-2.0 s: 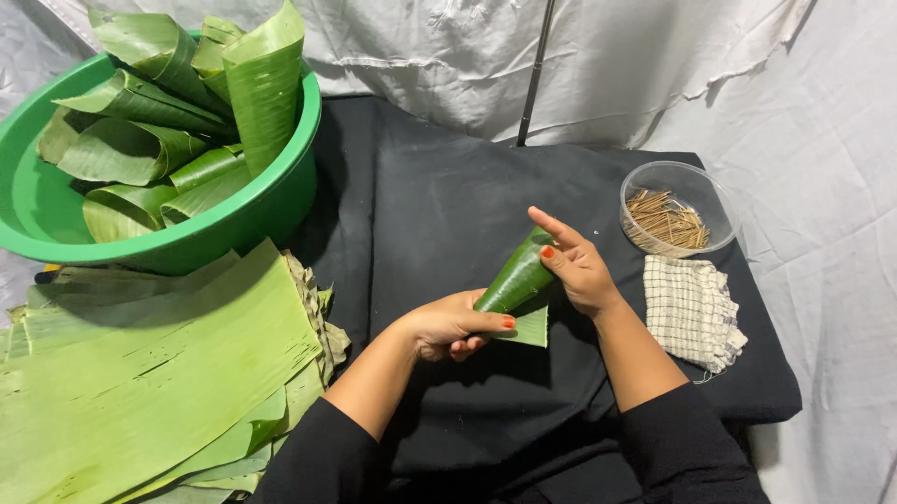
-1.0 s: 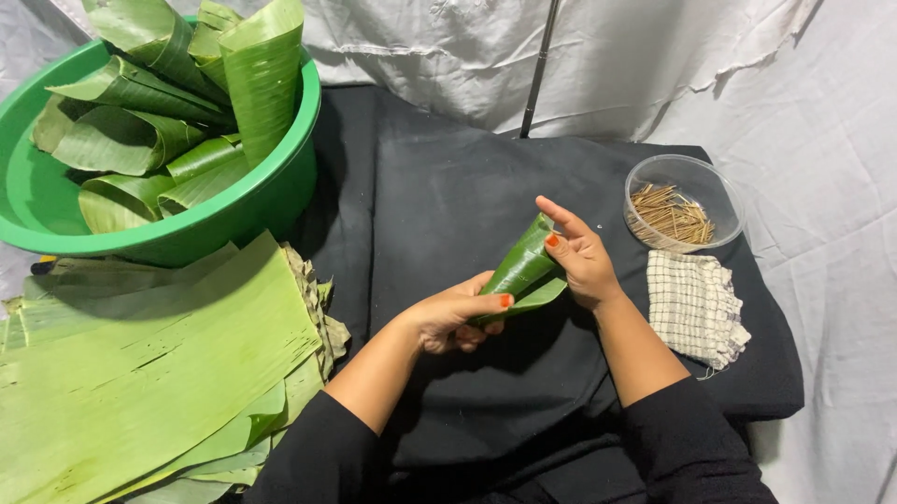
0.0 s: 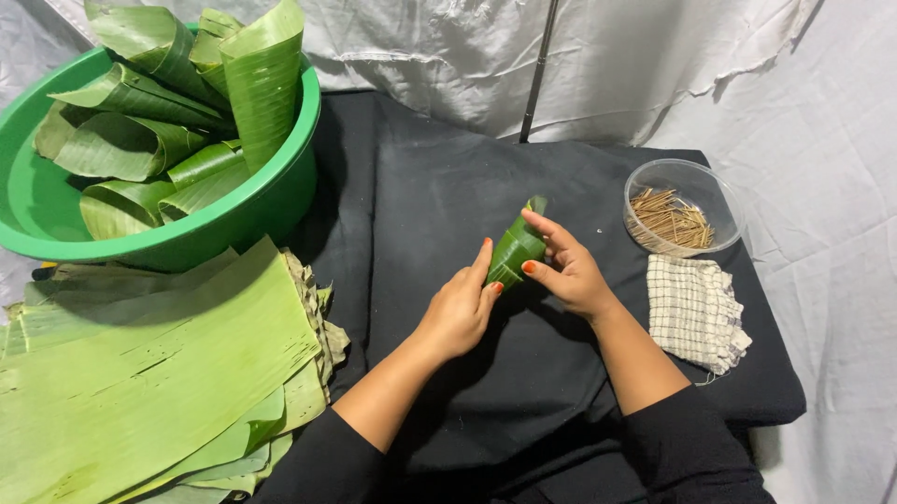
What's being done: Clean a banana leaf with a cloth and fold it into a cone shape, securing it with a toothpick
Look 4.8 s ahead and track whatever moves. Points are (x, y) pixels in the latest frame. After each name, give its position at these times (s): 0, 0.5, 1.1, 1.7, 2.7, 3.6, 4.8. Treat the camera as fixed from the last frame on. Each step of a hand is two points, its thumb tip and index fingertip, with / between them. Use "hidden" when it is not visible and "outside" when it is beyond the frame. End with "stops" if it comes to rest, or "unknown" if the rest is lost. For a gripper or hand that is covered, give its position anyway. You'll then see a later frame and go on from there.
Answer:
banana leaf rolled into a cone: (514, 253) (519, 250) (509, 253) (506, 259) (504, 264) (485, 271) (474, 279)
left hand: (495, 287)/(486, 240) (489, 279)/(493, 244) (491, 273)/(488, 237) (511, 288)/(475, 237) (513, 292)/(477, 235) (483, 291)/(465, 243) (469, 261)/(474, 279)
right hand: (524, 267)/(526, 207) (543, 237)/(559, 190) (525, 244)/(526, 222) (527, 249)/(523, 224) (525, 241)/(523, 213) (496, 271)/(509, 225) (496, 280)/(486, 261)

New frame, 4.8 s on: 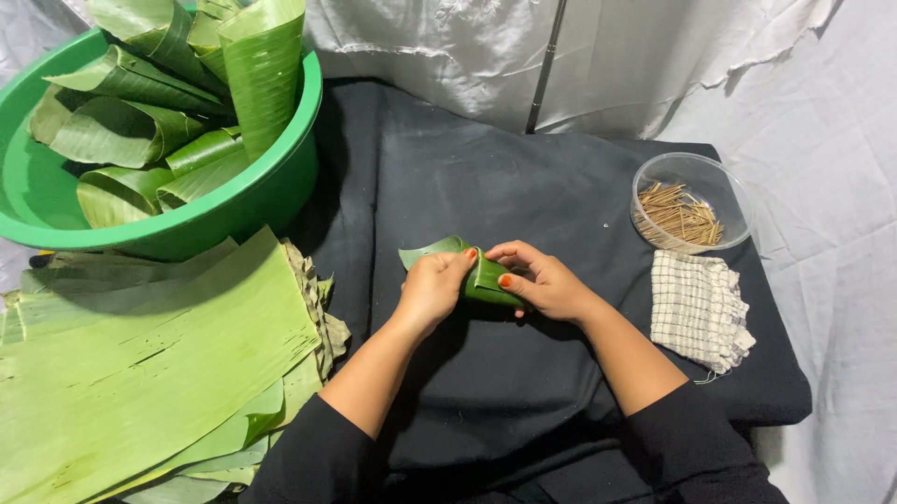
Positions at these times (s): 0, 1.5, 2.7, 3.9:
banana leaf rolled into a cone: (476, 276) (465, 253) (613, 197) (602, 198)
left hand: (471, 257)/(476, 275) (467, 257)/(466, 248) (612, 210)/(601, 205) (605, 210)/(596, 207)
right hand: (499, 277)/(489, 257) (530, 257)/(521, 238) (778, 216)/(785, 190) (674, 192)/(689, 177)

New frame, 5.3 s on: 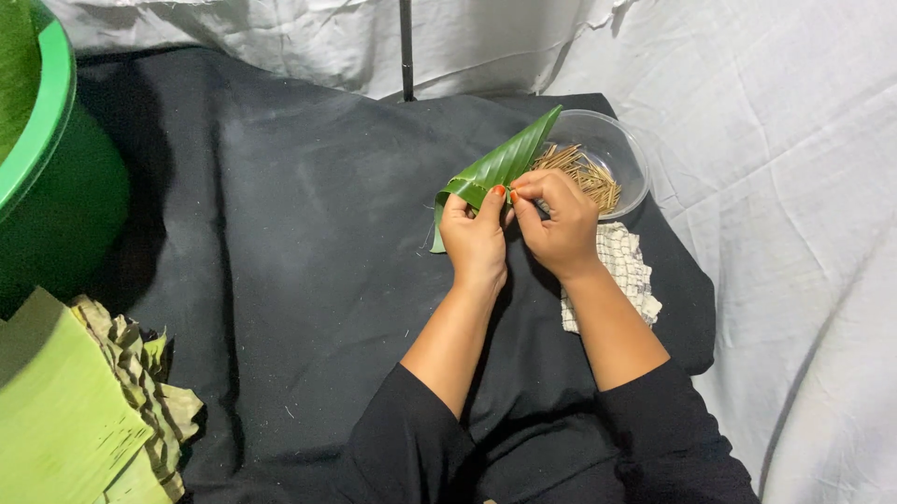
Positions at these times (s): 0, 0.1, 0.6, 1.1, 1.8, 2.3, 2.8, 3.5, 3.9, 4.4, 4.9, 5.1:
banana leaf rolled into a cone: (493, 169) (492, 169) (511, 160) (514, 162) (516, 156) (544, 170) (508, 160) (424, 159) (492, 133) (576, 191) (583, 194) (575, 191)
thin wooden toothpick: (510, 192) (509, 192) (519, 185) (525, 187) (521, 186) (520, 184) hidden hidden hidden (556, 226) (561, 226) (557, 213)
left hand: (499, 186)/(490, 182) (498, 185)/(490, 184) (492, 180)/(483, 178) (501, 185)/(492, 182) (504, 184)/(493, 174) (528, 197)/(502, 170) (513, 183)/(486, 165) (516, 183)/(496, 166) (519, 211)/(507, 190) (513, 190)/(549, 233) (509, 199)/(531, 243) (511, 211)/(518, 238)
right hand: (515, 190)/(519, 198) (515, 188)/(518, 197) (527, 189)/(530, 191) (527, 189)/(533, 192) (522, 187)/(530, 185) (599, 156)/(597, 146) (617, 159)/(614, 159) (524, 197)/(530, 198) (597, 181)/(589, 151) (662, 164)/(627, 134) (653, 157)/(597, 139) (641, 156)/(597, 140)

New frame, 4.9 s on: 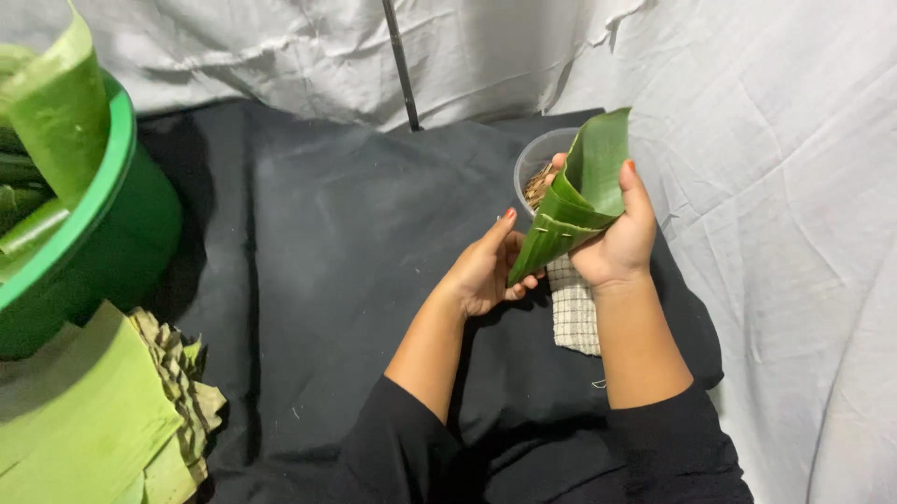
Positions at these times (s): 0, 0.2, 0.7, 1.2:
banana leaf rolled into a cone: (576, 200) (566, 198) (341, 160) (107, 84)
thin wooden toothpick: (558, 231) (551, 219) (321, 190) (64, 122)
left hand: (508, 209)/(534, 249) (509, 219)/(520, 244) (300, 199)/(319, 195) (33, 125)/(30, 76)
right hand: (635, 161)/(583, 149) (622, 161)/(582, 150) (383, 117)/(335, 108) (170, 22)/(118, 21)

